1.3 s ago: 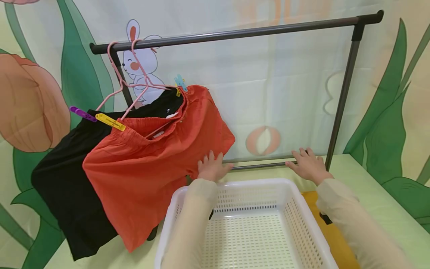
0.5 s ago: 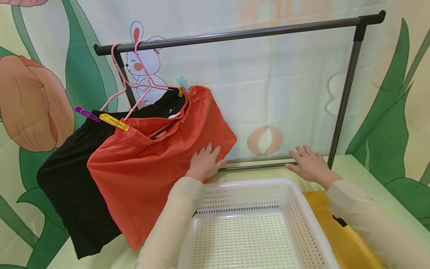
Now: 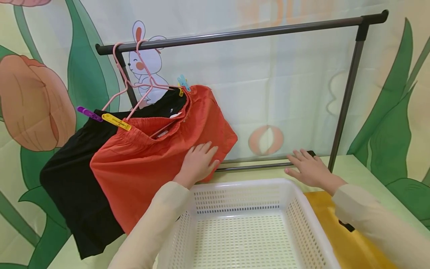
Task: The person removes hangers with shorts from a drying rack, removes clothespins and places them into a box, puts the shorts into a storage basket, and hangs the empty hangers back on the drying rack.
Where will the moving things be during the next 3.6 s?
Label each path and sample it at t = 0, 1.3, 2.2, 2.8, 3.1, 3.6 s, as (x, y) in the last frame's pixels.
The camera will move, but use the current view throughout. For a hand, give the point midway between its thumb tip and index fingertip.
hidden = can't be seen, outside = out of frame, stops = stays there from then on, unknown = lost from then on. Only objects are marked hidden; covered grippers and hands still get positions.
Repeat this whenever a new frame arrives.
left hand: (213, 153) (163, 143) (129, 138) (122, 136) (122, 136) (119, 134)

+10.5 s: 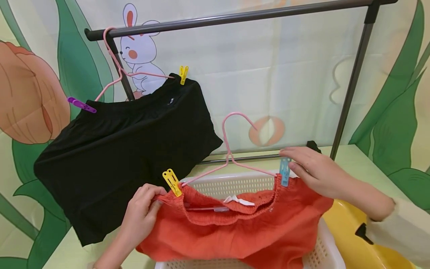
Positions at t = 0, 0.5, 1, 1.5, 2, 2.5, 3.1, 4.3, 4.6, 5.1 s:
red-orange shorts: (235, 230) (238, 237) (238, 239) (237, 239) (237, 240) (237, 240) (237, 239) (236, 237) (236, 236) (236, 230)
pink wire hanger: (230, 159) (235, 169) (233, 170) (231, 171) (231, 170) (232, 170) (231, 167) (228, 165) stops
light blue clothespin: (285, 172) (288, 186) (286, 184) (285, 183) (284, 184) (285, 183) (284, 181) (284, 176) (285, 173) (291, 165)
yellow clothespin: (173, 182) (178, 189) (178, 192) (178, 193) (179, 193) (179, 192) (178, 191) stops
left hand: (166, 190) (169, 195) stops
right hand: (271, 158) (266, 168) (268, 166) (268, 166) (270, 169) (271, 169) (272, 166) (274, 163) (276, 159) (282, 154)

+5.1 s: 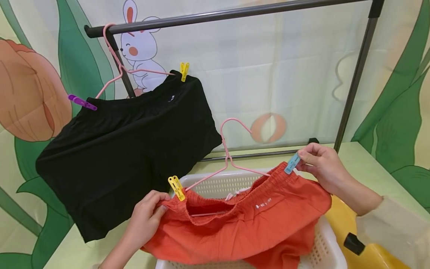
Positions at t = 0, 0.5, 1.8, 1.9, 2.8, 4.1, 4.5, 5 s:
red-orange shorts: (237, 228) (233, 235) stops
light blue clothespin: (293, 163) (307, 157) (324, 171) (325, 174) (325, 193) (327, 210) stops
right hand: (284, 151) (298, 147) (306, 159) (306, 161) (301, 177) (305, 193) stops

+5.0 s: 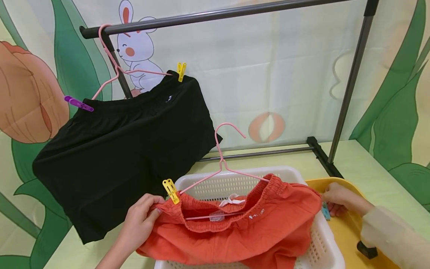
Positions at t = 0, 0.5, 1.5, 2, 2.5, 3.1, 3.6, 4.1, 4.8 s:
right hand: (305, 194) (306, 193) (303, 180) (303, 165) (295, 158) (275, 163) (256, 168) (231, 171) (203, 168)

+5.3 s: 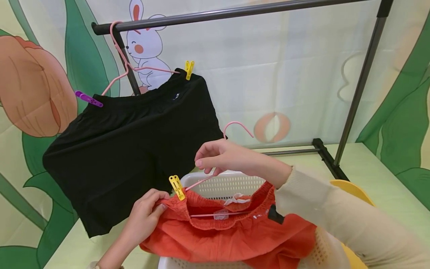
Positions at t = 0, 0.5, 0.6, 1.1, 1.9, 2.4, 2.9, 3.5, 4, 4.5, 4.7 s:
yellow clothespin: (177, 188) (177, 187) (177, 187) (178, 187) (179, 190) (179, 190) (179, 188) (178, 184) (178, 180) (181, 174) (179, 178)
right hand: (195, 161) (183, 164) (181, 165) (176, 171) (173, 177) (173, 176) (174, 173) (174, 168) (175, 164) (177, 160) (175, 164)

